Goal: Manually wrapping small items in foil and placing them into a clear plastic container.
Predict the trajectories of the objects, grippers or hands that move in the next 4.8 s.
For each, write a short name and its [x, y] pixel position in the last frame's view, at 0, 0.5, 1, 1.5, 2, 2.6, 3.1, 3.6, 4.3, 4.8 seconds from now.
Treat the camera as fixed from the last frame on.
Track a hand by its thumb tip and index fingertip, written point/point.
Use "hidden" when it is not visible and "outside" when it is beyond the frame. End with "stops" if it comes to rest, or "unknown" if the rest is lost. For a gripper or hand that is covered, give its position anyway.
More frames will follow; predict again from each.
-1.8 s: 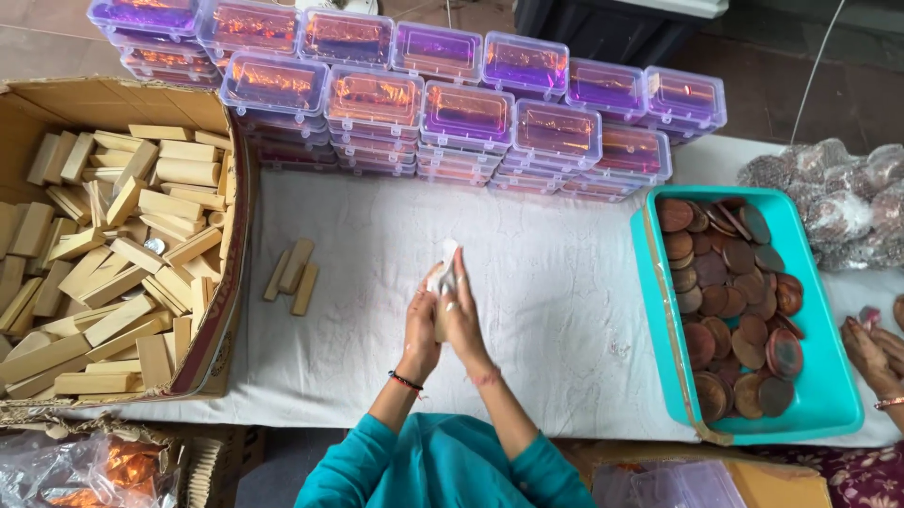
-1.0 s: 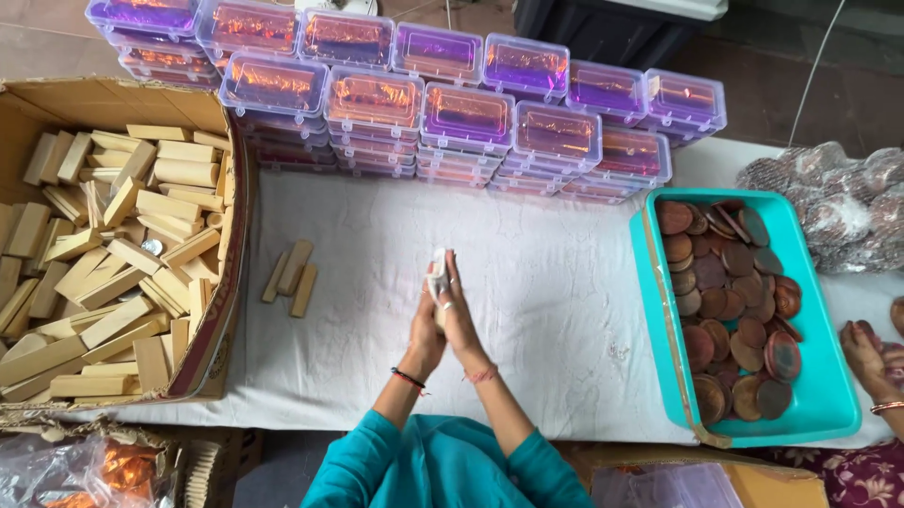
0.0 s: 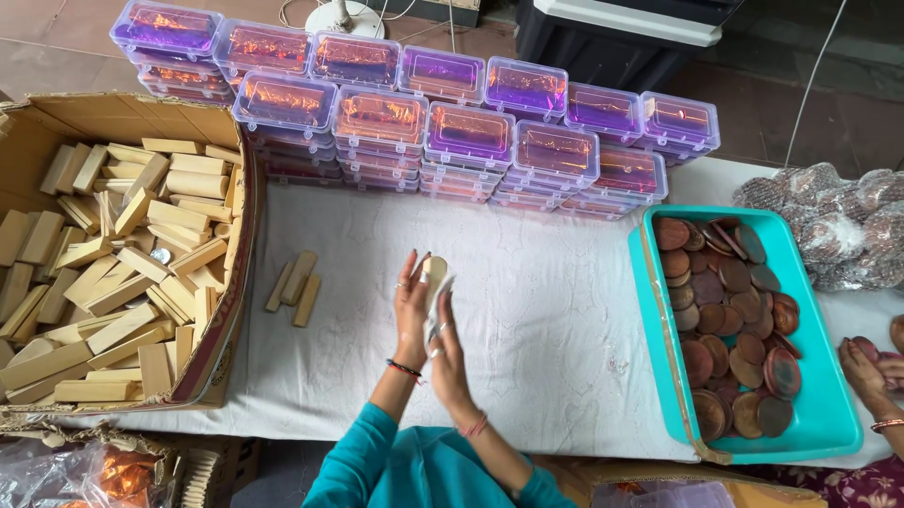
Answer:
pale wooden block: [432, 285] [427, 290] [422, 288] hidden hidden [441, 329] [450, 331] [457, 319] [469, 327] [456, 289]
small white cloth: [436, 308] [431, 313] [423, 312] [425, 307] [430, 307] [436, 290] [452, 291] [465, 287] [477, 280] [454, 304]
left hand: [432, 284]/[424, 257] [421, 292]/[420, 270] [411, 294]/[427, 276] [419, 294]/[421, 272] [417, 299]/[423, 277] [430, 305]/[449, 293] [431, 301]/[458, 299] [447, 315]/[449, 304] [455, 325]/[457, 365] [436, 299]/[423, 324]
right hand: [443, 326]/[453, 291] [433, 340]/[446, 293] [429, 328]/[426, 288] [431, 321]/[433, 284] [437, 318]/[439, 282] [446, 300]/[455, 265] [461, 295]/[473, 267] [477, 277]/[468, 272] [490, 281]/[476, 280] [454, 310]/[444, 300]

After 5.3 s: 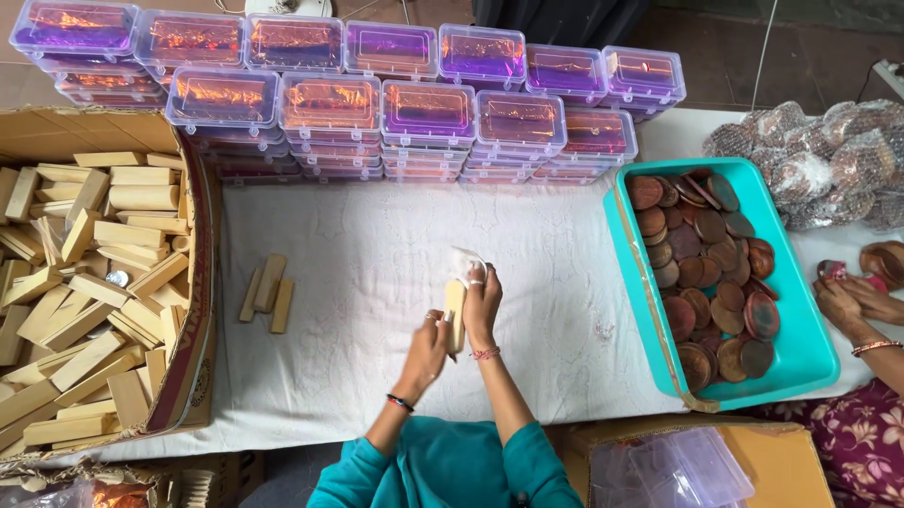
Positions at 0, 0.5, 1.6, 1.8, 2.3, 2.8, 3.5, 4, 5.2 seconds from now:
pale wooden block: [453, 315] [449, 299] [421, 287] hidden hidden hidden [419, 276] [438, 289] [429, 230]
small white cloth: [465, 267] [443, 258] [418, 283] [409, 278] [428, 257] [437, 272] [412, 283] [450, 265] [501, 320]
left hand: [441, 315]/[442, 315] [438, 310]/[431, 282] [398, 280]/[399, 262] [396, 289]/[406, 270] [419, 286]/[419, 264] [426, 305]/[425, 316] [387, 280]/[397, 291] [408, 292]/[414, 289] [418, 244]/[410, 228]
right hand: [467, 273]/[459, 272] [456, 276]/[443, 263] [424, 313]/[430, 287] [419, 307]/[418, 276] [430, 289]/[438, 256] [451, 274]/[444, 268] [441, 290]/[422, 283] [452, 279]/[443, 271] [518, 311]/[501, 308]

